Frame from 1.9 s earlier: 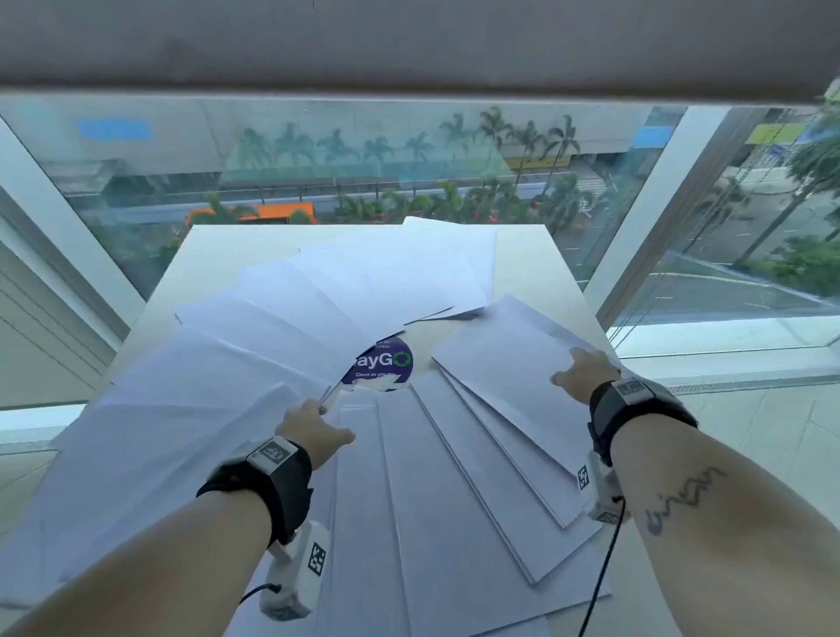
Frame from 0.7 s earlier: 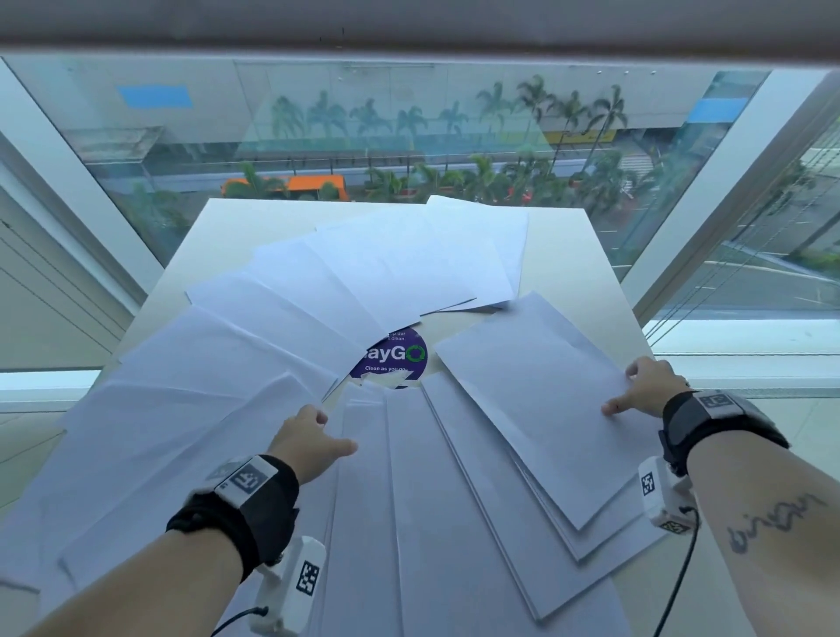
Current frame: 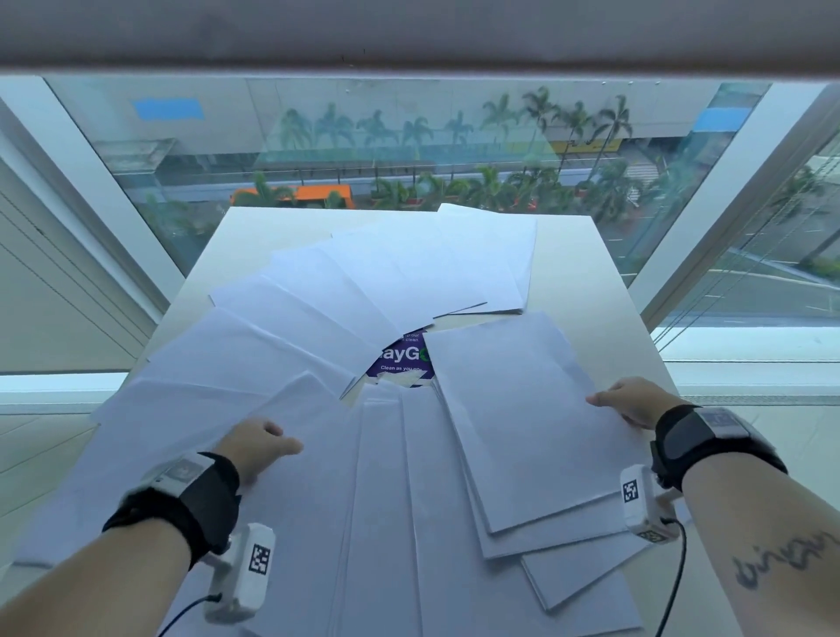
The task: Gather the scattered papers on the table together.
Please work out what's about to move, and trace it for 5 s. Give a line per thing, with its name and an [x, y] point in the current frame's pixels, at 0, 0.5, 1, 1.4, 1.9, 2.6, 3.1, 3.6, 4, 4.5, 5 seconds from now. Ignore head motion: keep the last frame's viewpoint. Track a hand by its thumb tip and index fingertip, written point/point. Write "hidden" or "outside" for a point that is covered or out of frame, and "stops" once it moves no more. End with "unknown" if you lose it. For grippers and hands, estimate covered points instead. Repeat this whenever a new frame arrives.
white paper sheets: [407, 440] [411, 453] [409, 480] [413, 491] [384, 473] [383, 490] [382, 504] [383, 519] [386, 515] [427, 525] [440, 521]
left hand: [300, 448]/[281, 445] [372, 477]/[355, 463] [373, 484]/[360, 478] [371, 498]/[355, 482] [253, 482]/[205, 419] [266, 493]/[229, 420] [272, 561]/[240, 485] [258, 550]/[224, 467] [283, 566]/[239, 492] [352, 554]/[315, 508] [346, 506]/[292, 465]
right hand: [592, 399]/[622, 408] [563, 440]/[582, 450] [544, 498]/[563, 514] [549, 520]/[560, 528] [512, 491]/[544, 505] [514, 529]/[585, 528] [512, 556]/[561, 536] [551, 556]/[580, 536] [553, 553]/[559, 538] [604, 552]/[598, 544] [575, 515]/[612, 525]

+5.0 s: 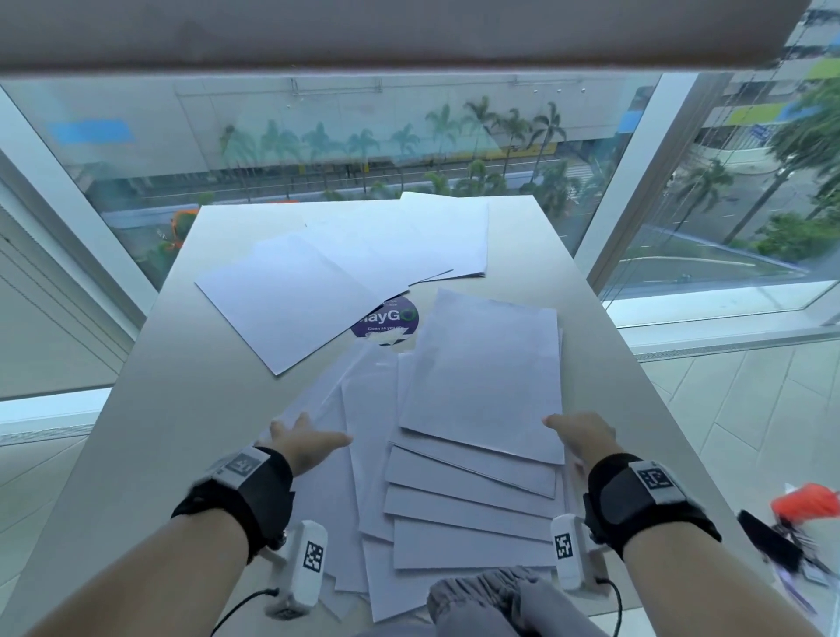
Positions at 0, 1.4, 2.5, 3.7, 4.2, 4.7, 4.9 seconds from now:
white paper sheets: [433, 440] [471, 387] [479, 367] [385, 428] [396, 438] [398, 450] [400, 451]
left hand: [353, 431]/[299, 413] [316, 338]/[310, 312] [382, 290]/[376, 268] [293, 441]/[271, 362] [304, 450]/[273, 372] [304, 441]/[269, 375] [303, 439]/[267, 373]
right hand: [541, 419]/[571, 428] [508, 400]/[548, 373] [524, 389]/[565, 354] [539, 414]/[590, 421] [566, 440]/[584, 438] [598, 441]/[595, 437] [609, 439]/[595, 426]

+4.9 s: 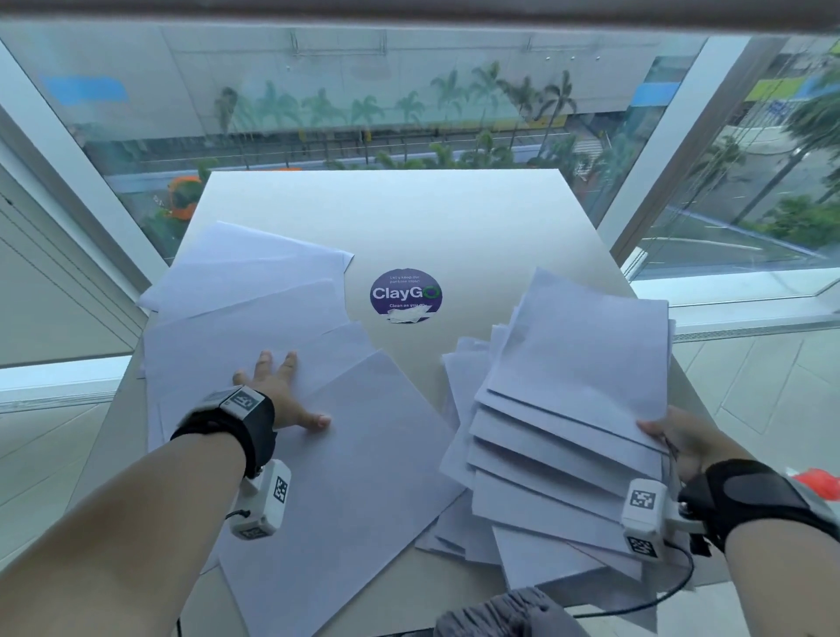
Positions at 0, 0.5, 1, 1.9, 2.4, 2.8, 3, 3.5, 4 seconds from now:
white paper sheets: [427, 433] [423, 424] [430, 401] [450, 360] [416, 414] [419, 419] [417, 419] [415, 417] [425, 433]
left hand: [328, 419]/[289, 351] [323, 398]/[267, 350] [326, 395]/[267, 351] [358, 401]/[330, 372] [326, 410]/[334, 398] [329, 419]/[334, 384] [326, 393]/[316, 369] [321, 400]/[273, 375] [292, 401]/[237, 367]
right hand: [641, 428]/[625, 414] [607, 426]/[610, 417] [681, 361]/[690, 334] [619, 297]/[626, 261] [581, 411]/[575, 396] [585, 432]/[584, 406] [606, 427]/[617, 408] [544, 433]/[606, 394] [606, 421]/[637, 442]

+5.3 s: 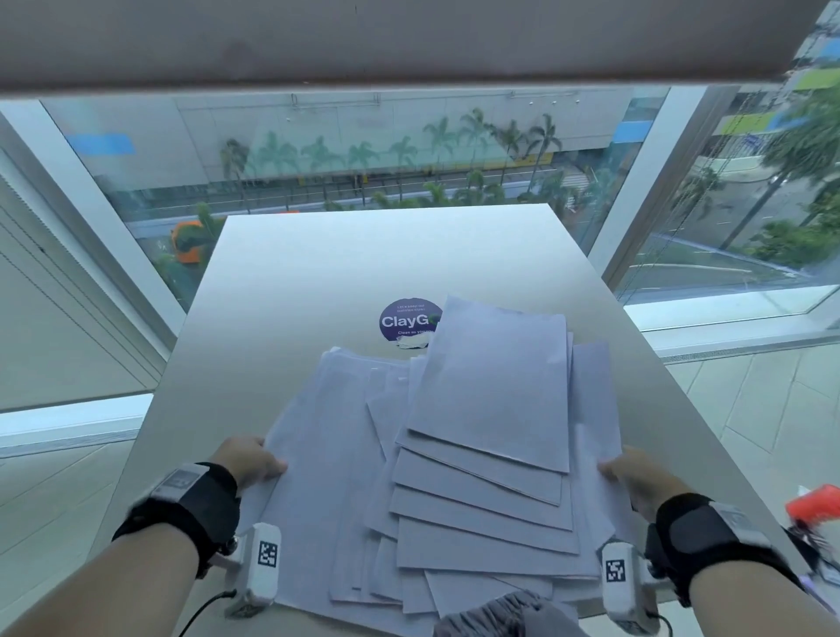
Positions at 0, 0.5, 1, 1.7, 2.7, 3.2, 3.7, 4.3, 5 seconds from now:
white paper sheets: [446, 466] [466, 472] [459, 470] [458, 461] [495, 459] [509, 456] [510, 454] [516, 455] [526, 449]
left hand: [284, 473]/[279, 467] [305, 488]/[307, 469] [295, 479]/[301, 466] [304, 469]/[311, 462] [387, 449]/[375, 438] [406, 430]/[407, 411] [424, 428]/[402, 419] [459, 435]/[445, 418] [452, 442]/[446, 413]
right hand: [605, 470]/[601, 466] [646, 474]/[638, 460] [638, 471]/[627, 459] [617, 456]/[612, 456] [614, 435]/[628, 436] [587, 435]/[607, 425] [587, 443]/[608, 436] [580, 449]/[602, 447] [589, 441]/[605, 433]

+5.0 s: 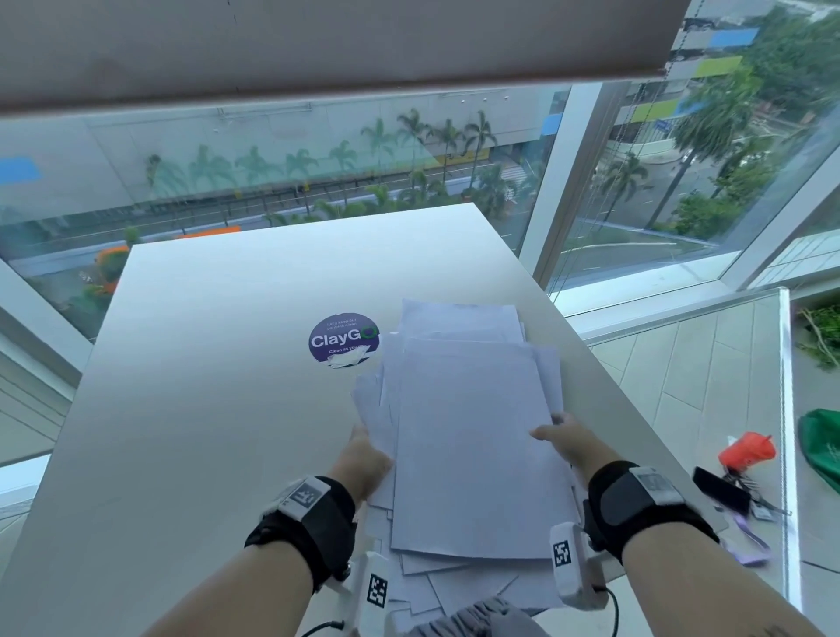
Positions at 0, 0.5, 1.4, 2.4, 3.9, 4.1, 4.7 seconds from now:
white paper sheets: [466, 453] [474, 457] [464, 450] [457, 448] [452, 442] stops
left hand: [391, 459]/[383, 430] [398, 459]/[391, 433] [402, 445]/[386, 424] [381, 428]/[365, 407] [404, 414]/[386, 417] [393, 408]/[391, 411] [401, 416]/[380, 420]
right hand: [524, 436]/[540, 425] [547, 442]/[549, 441] [533, 434]/[530, 428] [533, 431]/[540, 424] [519, 410]/[529, 408] [521, 402]/[527, 403] [515, 409]/[523, 410]

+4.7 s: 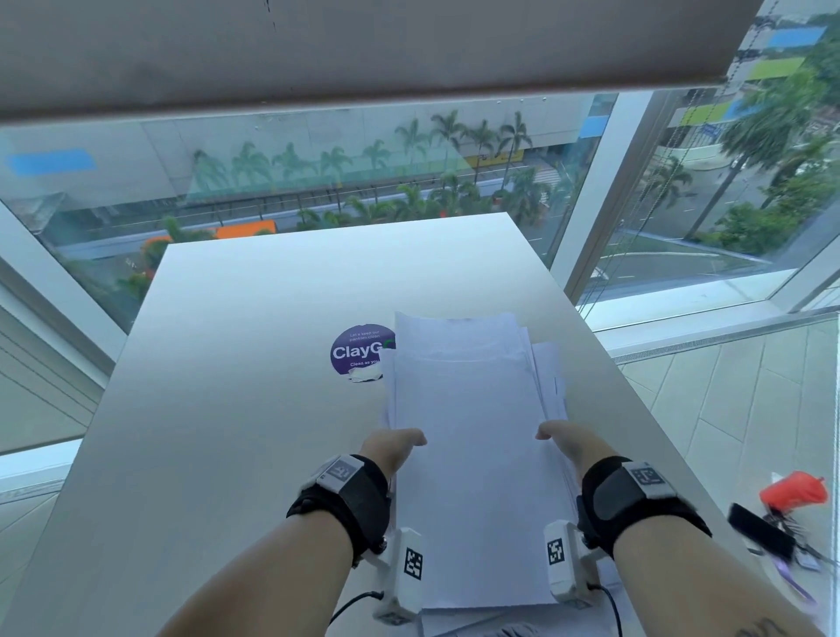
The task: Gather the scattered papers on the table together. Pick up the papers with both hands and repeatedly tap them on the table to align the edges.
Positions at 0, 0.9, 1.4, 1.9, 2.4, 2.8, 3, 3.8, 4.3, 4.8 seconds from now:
white paper sheets: [479, 470] [392, 431] [358, 516] [404, 517] [398, 526] [393, 529] [394, 529] [379, 523] [355, 405] [359, 357]
left hand: [420, 441]/[399, 442] [210, 435]/[292, 433] [197, 515]/[211, 530] [276, 512]/[270, 508] [298, 512]/[291, 518] [293, 511]/[282, 515] [290, 530]/[284, 527] [279, 538]/[278, 505] [236, 450]/[227, 433] [248, 437]/[253, 412]
right hand: [543, 442]/[551, 442] [471, 381]/[449, 361] [432, 403]/[433, 386] [511, 468]/[528, 470] [505, 478]/[513, 483] [499, 478]/[499, 485] [497, 482]/[501, 488] [470, 473]/[482, 471] [457, 420]/[459, 398] [467, 384]/[463, 379]

